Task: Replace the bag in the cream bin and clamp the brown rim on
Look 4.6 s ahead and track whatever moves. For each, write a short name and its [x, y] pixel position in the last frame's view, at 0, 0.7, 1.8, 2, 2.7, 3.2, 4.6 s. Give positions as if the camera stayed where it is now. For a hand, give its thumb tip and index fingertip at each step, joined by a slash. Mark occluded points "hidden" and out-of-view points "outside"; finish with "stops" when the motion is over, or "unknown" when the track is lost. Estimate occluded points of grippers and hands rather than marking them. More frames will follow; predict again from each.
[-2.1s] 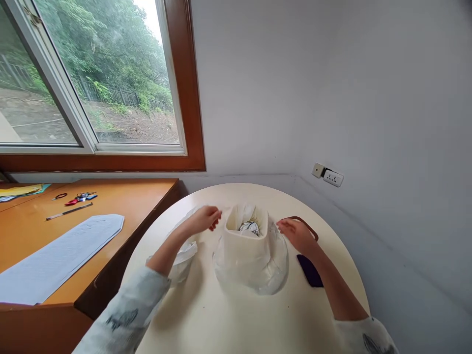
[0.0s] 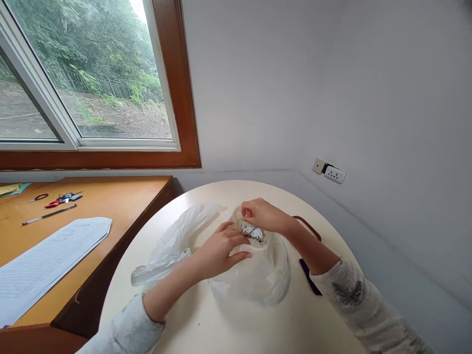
cream plastic bin: [249, 248] [249, 248] [249, 248] [249, 248] [249, 248] [249, 248] [253, 264]
translucent bin liner bag: [249, 275] [248, 283] [253, 290] [253, 291] [253, 293] [254, 293] [256, 309]
left hand: [251, 253]/[253, 247] [244, 255]/[240, 225] [243, 205]/[239, 217] [241, 206]/[231, 216] [226, 209]/[222, 217] [245, 216]/[249, 214] [249, 221]/[241, 230]
right hand: [249, 219]/[245, 218] [256, 212]/[253, 211] [273, 214]/[279, 230] [272, 214]/[280, 228] [278, 214]/[282, 224] [257, 218]/[253, 221] [258, 226]/[262, 233]

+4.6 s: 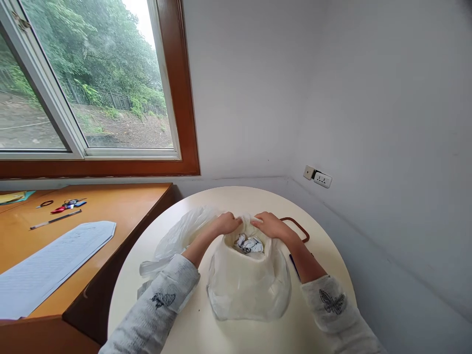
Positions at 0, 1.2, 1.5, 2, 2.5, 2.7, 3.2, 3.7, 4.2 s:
brown square bin rim: [291, 231] [291, 231] [291, 231] [281, 228] [263, 204] [249, 214] [235, 225] stops
left hand: [243, 219]/[236, 226] [237, 266]/[216, 223] [235, 268]/[214, 228] [235, 268]/[219, 235] [208, 247]/[206, 231] [204, 244]/[209, 239] [220, 248]/[205, 224] stops

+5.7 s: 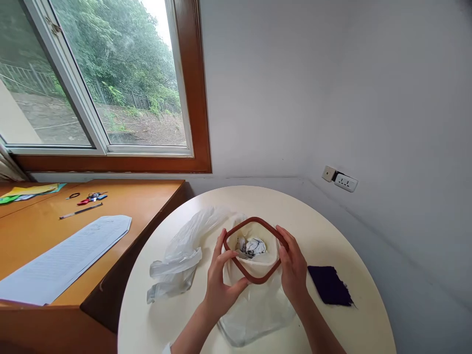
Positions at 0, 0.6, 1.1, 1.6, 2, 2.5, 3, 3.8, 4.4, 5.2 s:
cream plastic bin: [251, 263] [251, 263] [251, 263] [251, 263] [251, 263] [251, 263] [251, 263] [249, 260] [245, 263] [280, 215]
translucent bin liner bag: [255, 307] [255, 307] [255, 307] [255, 307] [255, 307] [255, 307] [255, 307] [254, 300] [247, 306] [273, 231]
brown square bin rim: [254, 250] [254, 238] [255, 239] [251, 238] [249, 239] [250, 238] [247, 239] [247, 239] [244, 242] [284, 199]
left hand: [246, 273]/[238, 256] [244, 265]/[244, 255] [238, 263]/[243, 254] [238, 262]/[240, 253] [237, 260]/[235, 251] [237, 260]/[234, 250] [231, 259]/[231, 251] [231, 258]/[232, 254] [215, 242]/[212, 230] [222, 251]/[224, 244]
right hand: [282, 248]/[279, 229] [280, 232]/[277, 214] [279, 224]/[267, 216] [271, 222]/[264, 214] [269, 222]/[260, 214] [267, 220]/[257, 213] [265, 223]/[254, 215] [259, 229]/[243, 214] [264, 231]/[257, 228] [279, 210]/[282, 211]

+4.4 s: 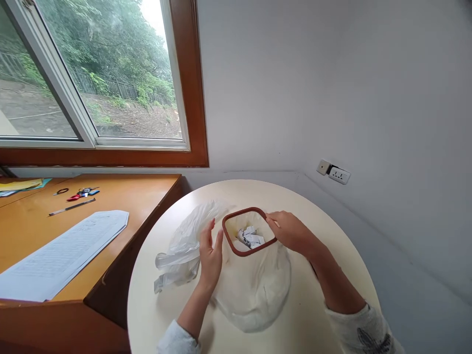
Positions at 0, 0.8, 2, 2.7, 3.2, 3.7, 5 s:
cream plastic bin: [249, 251] [280, 206] [292, 204] stops
translucent bin liner bag: [253, 289] [274, 221] [288, 219] stops
brown square bin rim: [249, 231] [285, 190] [296, 189] stops
left hand: [221, 232]/[217, 220] [227, 241]/[229, 234] [232, 245]/[228, 250] [231, 246]/[228, 251] [231, 245]/[223, 255] stops
right hand: [269, 220]/[261, 217] [280, 201]/[282, 202] [263, 261]/[259, 232] [260, 264]/[257, 244] [264, 244]/[273, 254] stops

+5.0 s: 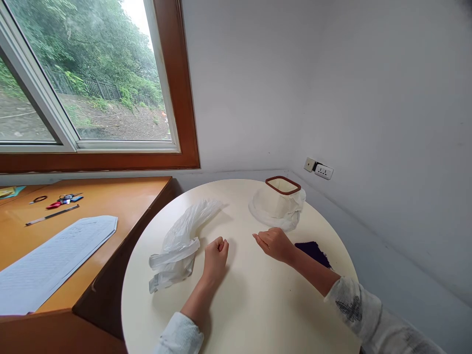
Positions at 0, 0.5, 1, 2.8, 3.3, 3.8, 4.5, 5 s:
cream plastic bin: [280, 199] [280, 199] [280, 199] [280, 199] [280, 199] [280, 199] [278, 200] [262, 209]
translucent bin liner bag: [277, 212] [277, 212] [277, 212] [277, 212] [277, 212] [277, 212] [275, 215] [265, 221]
brown square bin rim: [283, 185] [283, 185] [283, 185] [283, 185] [283, 185] [283, 185] [282, 186] [259, 204]
right hand: [257, 236]/[265, 245] [256, 236]/[265, 245] [255, 236]/[265, 246] [256, 236]/[265, 246] [258, 231]/[266, 240] [274, 200]/[273, 194] [281, 198]/[279, 197] [266, 224]/[263, 226]

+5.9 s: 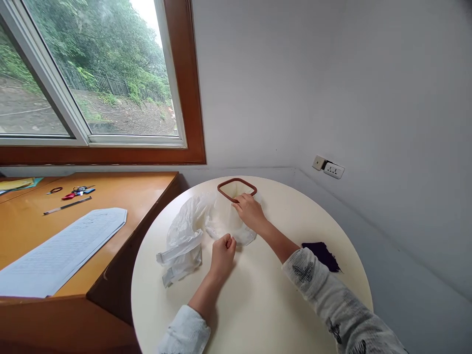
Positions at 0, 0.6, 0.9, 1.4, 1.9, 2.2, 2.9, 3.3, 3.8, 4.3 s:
right hand: [234, 203]/[234, 203] [232, 201]/[230, 200] [235, 201]/[230, 195] [234, 200]/[230, 189] [233, 201]/[231, 188] [232, 201]/[229, 188] [228, 203]/[224, 189] [235, 213]/[228, 199] [307, 247]/[302, 234] [312, 255]/[314, 242]

